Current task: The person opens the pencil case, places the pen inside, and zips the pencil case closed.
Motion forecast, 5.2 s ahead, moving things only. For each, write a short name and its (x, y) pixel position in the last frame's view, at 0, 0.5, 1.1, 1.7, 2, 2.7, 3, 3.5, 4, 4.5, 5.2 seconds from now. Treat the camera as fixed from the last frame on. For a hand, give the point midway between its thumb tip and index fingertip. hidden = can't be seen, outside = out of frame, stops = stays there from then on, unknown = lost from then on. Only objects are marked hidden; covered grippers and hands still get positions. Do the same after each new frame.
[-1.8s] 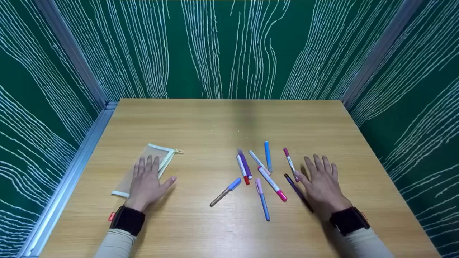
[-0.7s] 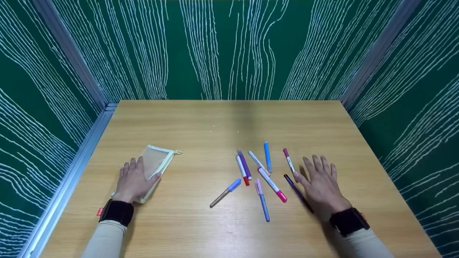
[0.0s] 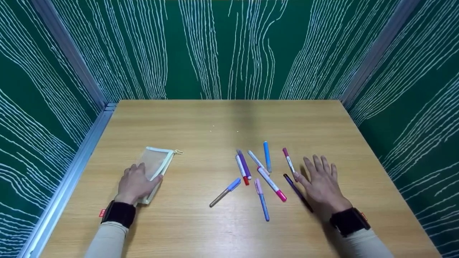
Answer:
translucent mesh pencil case: (148, 174) (155, 176) (166, 176) (176, 175) (181, 174) (190, 171) (194, 170) (195, 170) (197, 171) stops
left hand: (162, 168) (166, 174) (178, 174) (188, 172) (193, 171) (203, 168) (206, 167) (207, 168) (207, 171) (203, 167) (206, 167)

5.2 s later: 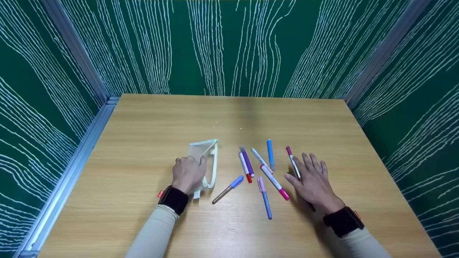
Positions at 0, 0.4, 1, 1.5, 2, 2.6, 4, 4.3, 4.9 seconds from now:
gray pen with blue cap: (228, 189) (228, 189) (228, 189) (228, 189) (228, 189) (227, 190) (234, 177) (229, 173) (215, 166)
right hand: (299, 165) (288, 164) (269, 169) (253, 178) (242, 184) (240, 186) (245, 180) (237, 175) (224, 169)

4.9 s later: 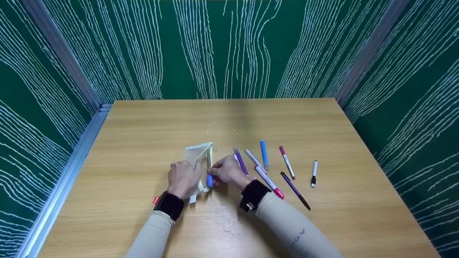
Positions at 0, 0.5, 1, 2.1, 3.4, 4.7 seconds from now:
right hand: (218, 172) (210, 173) (208, 173) (215, 169) (244, 164) (252, 168)

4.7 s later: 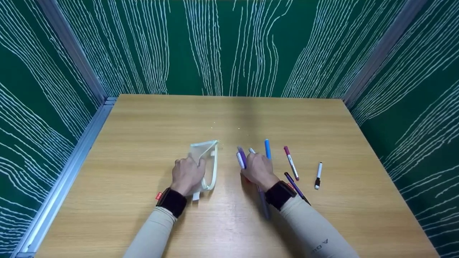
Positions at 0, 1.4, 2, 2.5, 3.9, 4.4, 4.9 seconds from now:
purple marker: (245, 161) (247, 158) (230, 162) (219, 166) hidden hidden hidden
right hand: (256, 167) (258, 162) (241, 168) (231, 172) (215, 167) (225, 164) (235, 163)

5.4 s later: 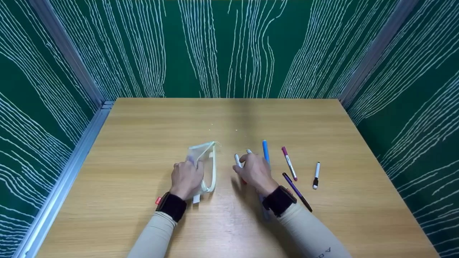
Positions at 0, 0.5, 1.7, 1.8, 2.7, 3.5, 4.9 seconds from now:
white marker with red cap: (240, 169) (240, 169) (239, 169) (240, 169) (229, 167) (213, 169) hidden
right hand: (245, 163) (251, 170) (253, 167) (253, 167) (238, 168) (221, 170) (215, 172)

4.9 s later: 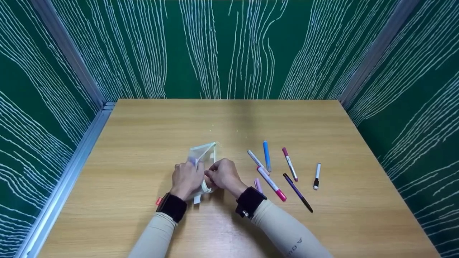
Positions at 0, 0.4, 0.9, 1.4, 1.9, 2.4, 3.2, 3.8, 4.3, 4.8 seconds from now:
blue pen with pink cap: (258, 186) (258, 186) (258, 186) (258, 186) (258, 186) (258, 186) (258, 186) (263, 196) (264, 196) (259, 187)
right hand: (215, 172) (222, 171) (230, 170) (240, 169) (249, 168) (262, 176) (271, 190) (272, 194) (272, 193) (265, 187)

